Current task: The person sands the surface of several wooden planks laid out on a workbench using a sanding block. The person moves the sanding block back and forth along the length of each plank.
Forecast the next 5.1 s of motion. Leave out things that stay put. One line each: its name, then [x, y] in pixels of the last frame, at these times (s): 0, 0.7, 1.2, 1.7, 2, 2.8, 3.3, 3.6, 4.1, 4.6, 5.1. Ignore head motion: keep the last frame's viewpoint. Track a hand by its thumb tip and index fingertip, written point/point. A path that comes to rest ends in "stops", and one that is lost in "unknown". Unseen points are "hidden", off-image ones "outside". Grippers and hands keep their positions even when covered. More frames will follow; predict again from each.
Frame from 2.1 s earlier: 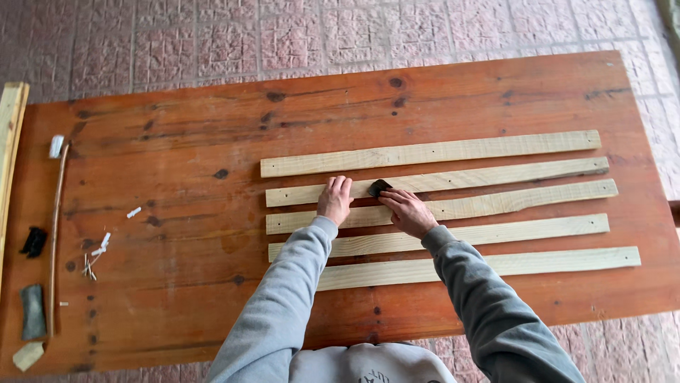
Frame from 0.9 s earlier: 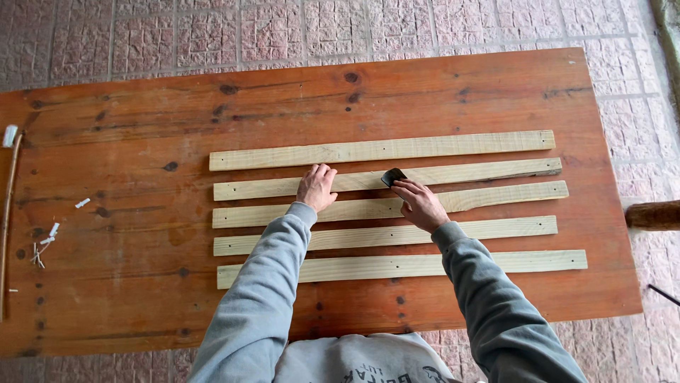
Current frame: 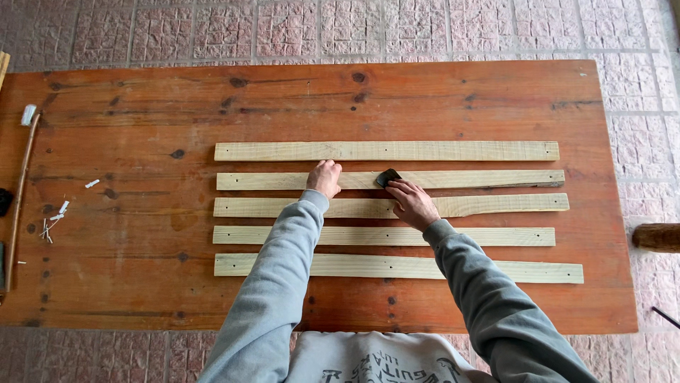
small dark sanding block: [388, 179] [354, 178] [369, 177] [349, 181] [368, 182] [362, 179] [360, 171] [347, 181] [370, 172] [349, 182] [370, 172]
right hand: [396, 205]/[386, 188] [364, 197]/[356, 190] [380, 195]/[371, 187] [365, 200]/[352, 192] [383, 202]/[370, 191] [378, 200]/[365, 189] [373, 192]/[361, 181] [362, 201]/[349, 191] [383, 194]/[371, 184] [362, 205]/[350, 193] [380, 196]/[367, 182]

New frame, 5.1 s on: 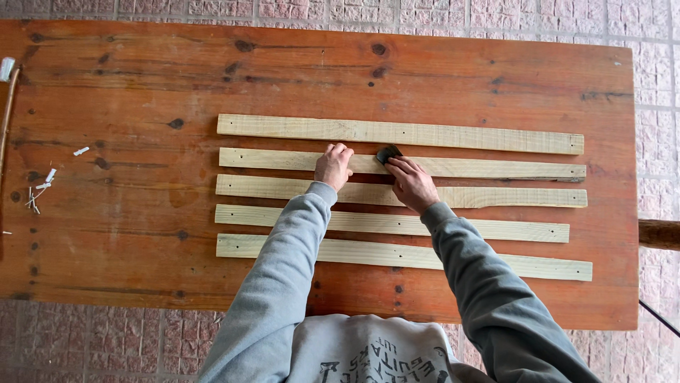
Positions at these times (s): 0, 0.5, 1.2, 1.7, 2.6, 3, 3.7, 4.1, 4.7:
small dark sanding block: [389, 155] [365, 165] [434, 168] [444, 168] [430, 158] [420, 167] [417, 159] [434, 165] [421, 169]
left hand: [351, 174]/[351, 156] [351, 174]/[351, 157] [375, 177]/[375, 157] [398, 178]/[399, 156] stops
right hand: [398, 182]/[385, 166] [378, 191]/[365, 177] [439, 195]/[430, 177] [449, 196]/[441, 177] [438, 184]/[428, 169] [430, 193]/[420, 181] [425, 186]/[415, 170] [445, 189]/[435, 176] [429, 194]/[421, 180]

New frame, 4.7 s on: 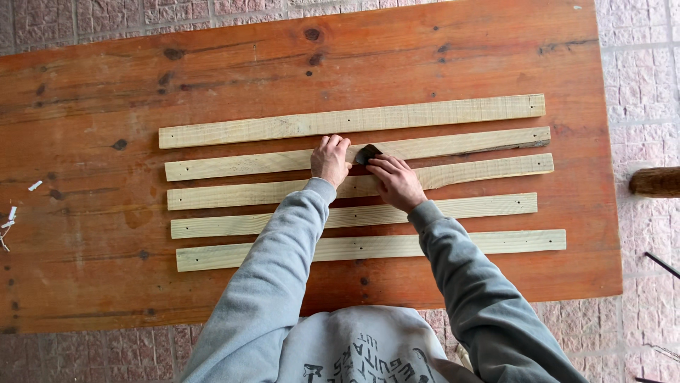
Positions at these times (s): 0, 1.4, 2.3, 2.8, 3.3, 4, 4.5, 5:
small dark sanding block: [368, 155] [396, 143] [432, 180] [444, 157] [438, 144] [431, 144] [415, 142] [428, 141]
left hand: [351, 167]/[347, 148] [351, 166]/[349, 147] [356, 167]/[353, 145] [388, 166]/[388, 139] [399, 162]/[398, 139] stops
right hand: [380, 181]/[368, 168] [405, 170]/[394, 155] [434, 211]/[423, 190] [451, 188]/[439, 169] [452, 171]/[435, 155] [441, 171]/[428, 155] [430, 167]/[416, 153] [446, 166]/[432, 154]

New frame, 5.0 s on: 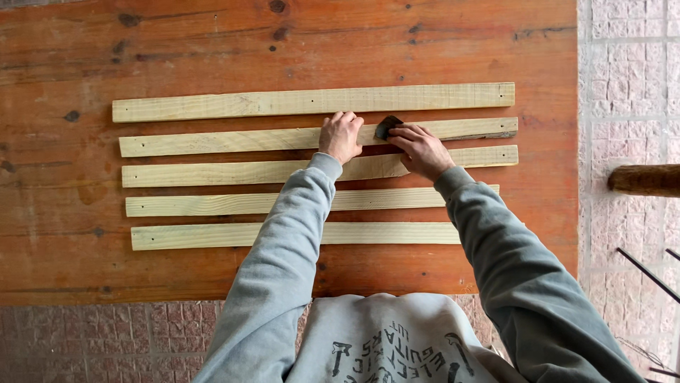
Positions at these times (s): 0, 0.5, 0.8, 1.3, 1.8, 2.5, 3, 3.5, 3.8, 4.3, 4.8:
small dark sanding block: [388, 128] [378, 136] [395, 126] [384, 137] [383, 125] [397, 120] [407, 129] [381, 127] [406, 128] [387, 129] [406, 128]
right hand: [406, 155]/[391, 142] [396, 162]/[380, 151] [409, 153]/[394, 140] [401, 164]/[385, 152] [396, 153]/[380, 137] [408, 151]/[394, 133] [419, 158]/[405, 141] [394, 156]/[380, 140] [419, 158]/[404, 139] [398, 159]/[384, 141] [417, 156]/[403, 139]

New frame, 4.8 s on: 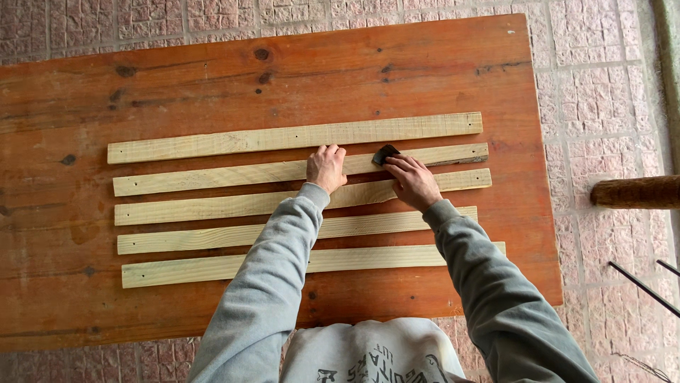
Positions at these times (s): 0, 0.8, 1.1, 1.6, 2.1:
small dark sanding block: [386, 156] [390, 152] [378, 156] [406, 151] [396, 157]
right hand: [398, 182]/[384, 167] [405, 177]/[390, 163] [392, 182]/[378, 168] [419, 176]/[405, 163] [412, 182]/[398, 168]

